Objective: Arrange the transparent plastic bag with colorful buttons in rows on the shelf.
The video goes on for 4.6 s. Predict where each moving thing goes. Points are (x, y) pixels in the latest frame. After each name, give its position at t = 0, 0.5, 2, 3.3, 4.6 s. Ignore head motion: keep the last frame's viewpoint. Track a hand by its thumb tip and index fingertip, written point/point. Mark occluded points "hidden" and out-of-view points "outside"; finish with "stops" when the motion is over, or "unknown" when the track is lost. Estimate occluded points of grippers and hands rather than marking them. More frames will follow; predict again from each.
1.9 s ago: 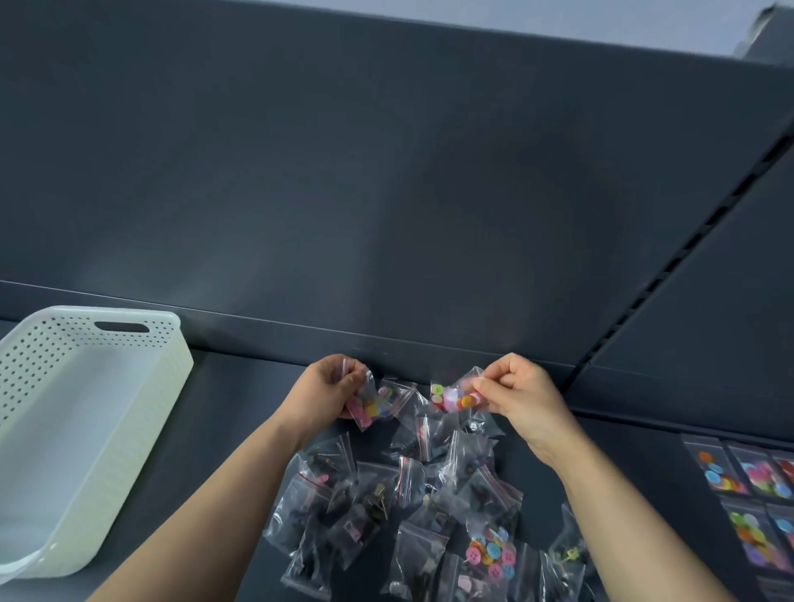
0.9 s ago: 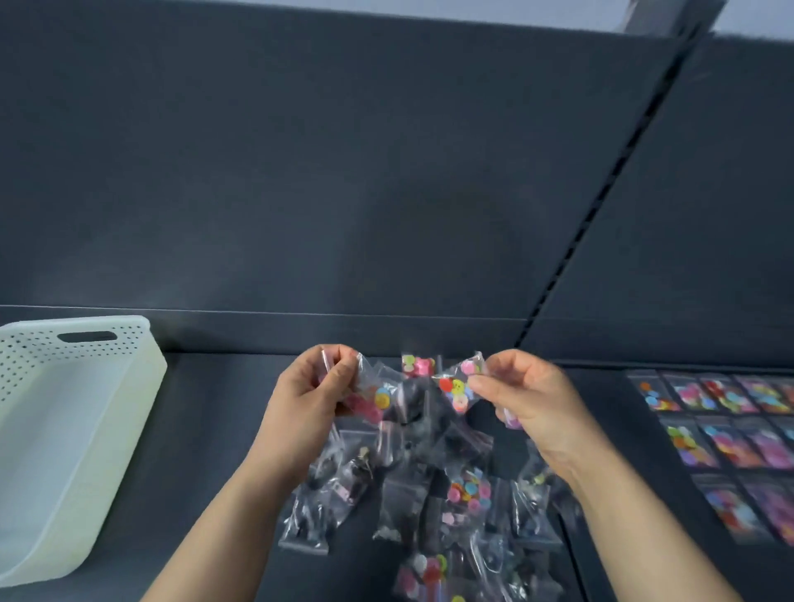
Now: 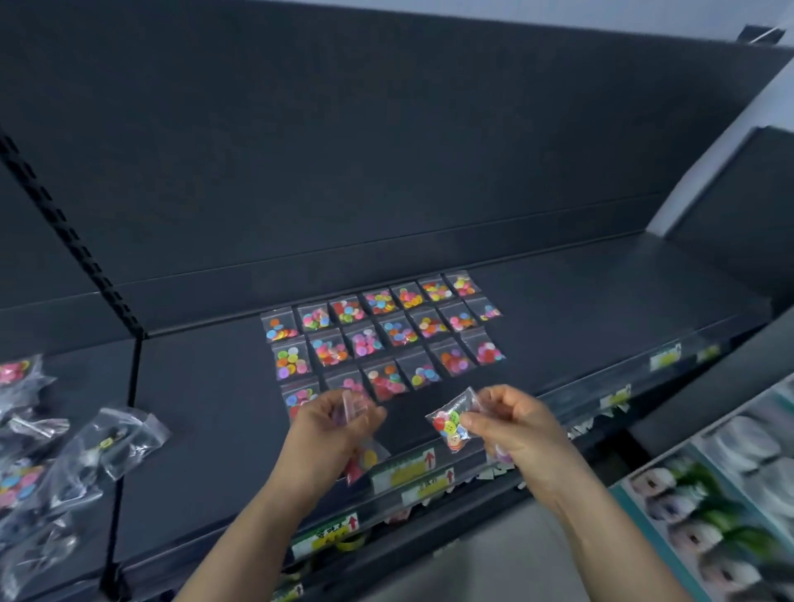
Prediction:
clear bag of colorful buttons: (453, 422) (489, 358) (514, 337) stops
clear bag of colorful buttons: (500, 457) (536, 377) hidden (329, 431) (315, 454)
clear bag of colorful buttons: (363, 457) (454, 388) (506, 387) (295, 513) outside
clear bag of colorful buttons: (354, 405) (440, 346) (485, 358) (274, 459) (224, 459)
left hand: (380, 407)/(371, 421) (473, 349)/(473, 358) (501, 353)/(496, 337) (306, 454)/(302, 452) (254, 444)/(253, 466)
right hand: (459, 421)/(470, 414) (496, 352)/(495, 340) (516, 338)/(505, 328) (337, 407)/(334, 410) (319, 446)/(313, 434)

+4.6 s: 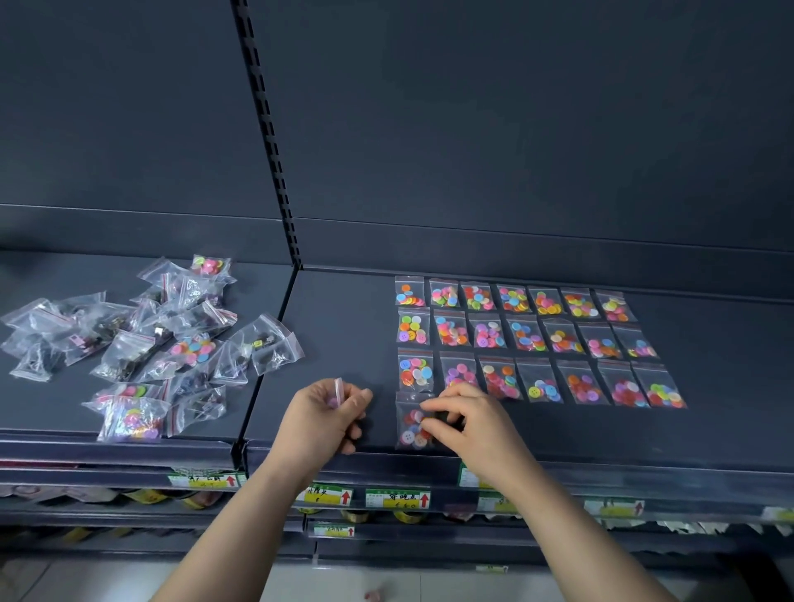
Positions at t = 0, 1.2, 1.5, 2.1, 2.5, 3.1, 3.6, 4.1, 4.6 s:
clear bag of colorful buttons: (373, 595) (373, 595) (373, 595) (373, 595) (373, 595) (373, 595) (373, 595) (380, 594) outside
clear bag of colorful buttons: (339, 395) (465, 412) (458, 397) (468, 425) (461, 426) (469, 425) stops
left hand: (366, 392)/(360, 410) (431, 422)/(426, 409) (455, 417)/(440, 405) (427, 422)/(420, 406) (423, 423)/(418, 407) (341, 593)/(347, 594) outside outside/(327, 600) outside/(339, 598)
right hand: (420, 417)/(417, 404) (480, 391)/(478, 399) (474, 384)/(470, 384) (475, 404)/(475, 376) (465, 424)/(460, 406) (463, 560)/(455, 556) outside (382, 591)/(382, 579) outside

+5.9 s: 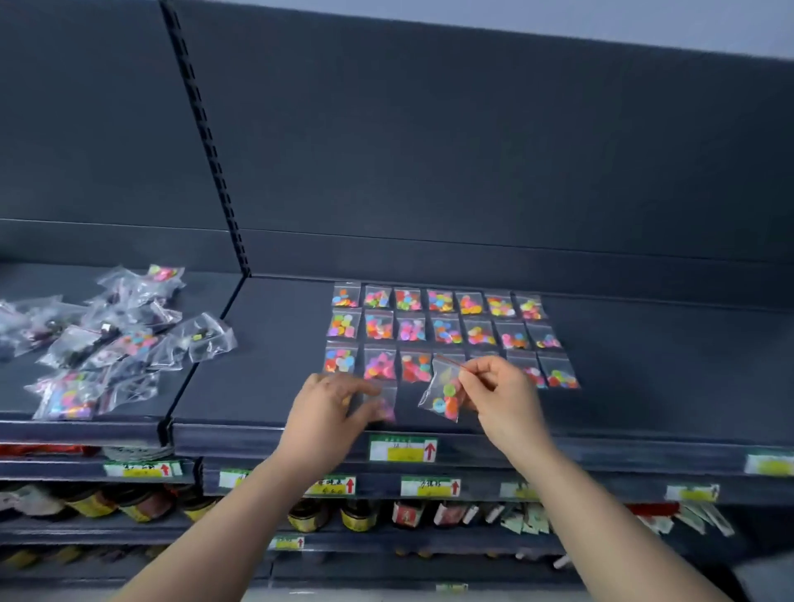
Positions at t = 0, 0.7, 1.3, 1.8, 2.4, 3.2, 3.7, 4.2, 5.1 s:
clear bag of colorful buttons: (444, 391) (419, 400) (418, 405) hidden hidden hidden hidden hidden hidden
clear bag of colorful buttons: (133, 343) (133, 343) (133, 343) (133, 343) (133, 343) (129, 337) (128, 340) (162, 268) (159, 265)
clear bag of colorful buttons: (68, 398) (68, 398) (68, 398) (68, 398) (68, 398) (64, 389) (51, 313) (50, 280) (57, 272)
clear bag of colorful buttons: (72, 376) (72, 376) (72, 376) (72, 376) (72, 376) (56, 341) (46, 321) hidden hidden
left hand: (378, 399)/(380, 391) (387, 400)/(383, 391) (382, 400)/(380, 386) (184, 372)/(187, 362) (62, 381)/(52, 381) (65, 373)/(38, 380) (36, 312)/(22, 324) (41, 277)/(21, 280) (47, 266)/(35, 270)
right hand: (463, 374)/(457, 378) (416, 392)/(416, 371) (416, 395)/(414, 381) (326, 318)/(320, 312) (149, 319)/(137, 318) (123, 337)/(139, 328) (123, 338)/(142, 340) (165, 269)/(159, 258) (168, 281)/(164, 279)

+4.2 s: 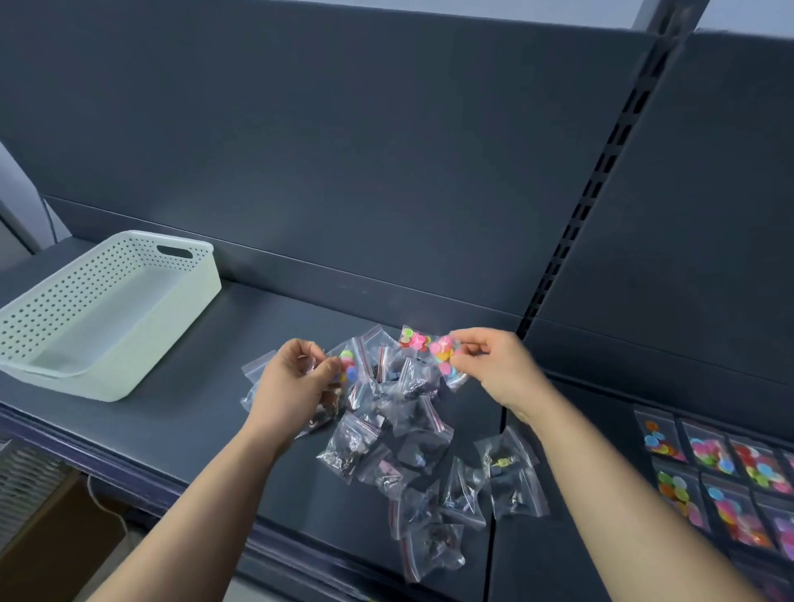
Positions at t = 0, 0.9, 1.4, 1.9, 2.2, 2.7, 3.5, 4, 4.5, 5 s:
clear bag of colorful buttons: (416, 340) (414, 342) (490, 386) outside outside outside outside outside outside outside
clear bag of colorful buttons: (447, 356) (487, 386) (520, 410) outside outside outside outside outside outside outside
clear bag of colorful buttons: (347, 365) (342, 343) (395, 372) outside outside outside outside outside outside outside
left hand: (338, 358)/(323, 362) (333, 334)/(322, 338) (404, 336)/(392, 366) outside outside outside outside outside outside outside
right hand: (454, 362)/(446, 344) (423, 352)/(421, 350) (519, 416)/(505, 389) outside outside outside outside outside outside outside

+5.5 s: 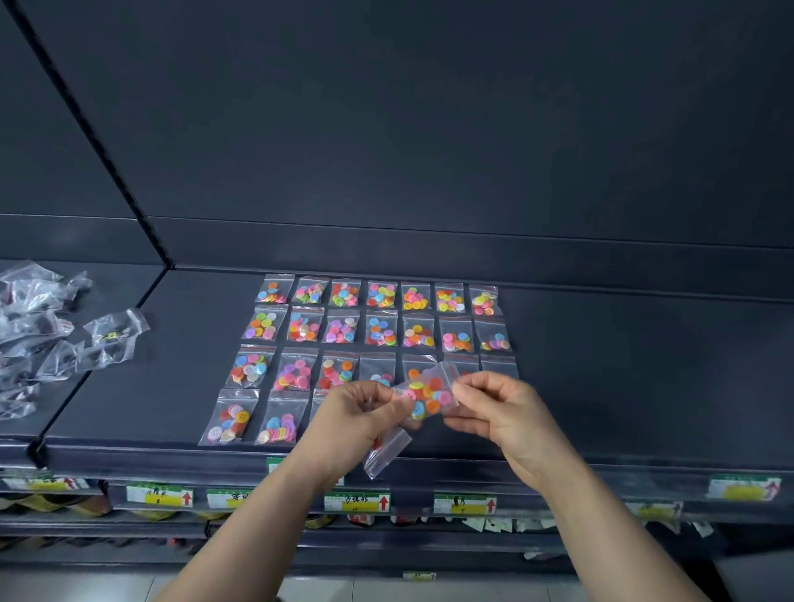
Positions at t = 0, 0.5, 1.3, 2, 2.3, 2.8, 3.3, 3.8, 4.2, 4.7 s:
clear bag of colorful buttons: (429, 391) (444, 410) (424, 427) (424, 426) (423, 427) (428, 432) stops
clear bag of colorful buttons: (386, 452) (367, 456) (352, 465) (354, 454) (364, 427) (441, 389) (470, 397) (470, 430) stops
clear bag of colorful buttons: hidden hidden hidden hidden hidden (394, 397) (417, 454) (392, 435) (402, 419) (469, 397)
left hand: (412, 400)/(410, 417) (390, 404)/(393, 406) (378, 410)/(375, 407) (380, 404)/(376, 404) (365, 377)/(366, 397) (430, 405)/(425, 394) (442, 405)/(443, 418) (396, 384)/(399, 395) (386, 392)/(404, 389) (463, 396)/(462, 389)
right hand: (453, 393)/(448, 394) (458, 384)/(450, 388) (423, 424)/(422, 408) (437, 394)/(420, 378) (419, 422)/(414, 405) (457, 393)/(453, 397) (490, 384)/(484, 389) (475, 404)/(470, 406) (470, 425)/(471, 407) (486, 394)/(479, 384)

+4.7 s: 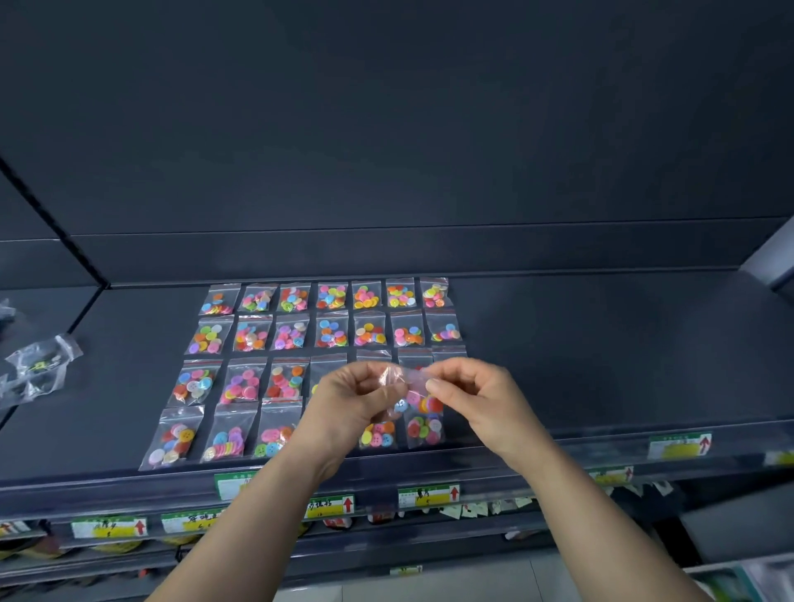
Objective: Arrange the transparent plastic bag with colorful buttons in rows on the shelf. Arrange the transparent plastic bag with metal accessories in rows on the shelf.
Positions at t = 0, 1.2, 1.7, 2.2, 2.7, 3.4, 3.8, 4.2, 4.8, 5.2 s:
clear bag of colorful buttons: (411, 390) (464, 416) stops
clear bags of metal and pink accessories: hidden hidden hidden hidden outside outside outside outside outside (89, 471)
left hand: (406, 389)/(406, 382) (427, 422)/(422, 398) (386, 388)/(386, 376) outside outside outside outside outside outside outside
right hand: (429, 384)/(422, 376) (458, 413)/(461, 398) (472, 378)/(471, 367) (242, 340)/(239, 333) outside outside outside outside outside (37, 448)/(70, 470)

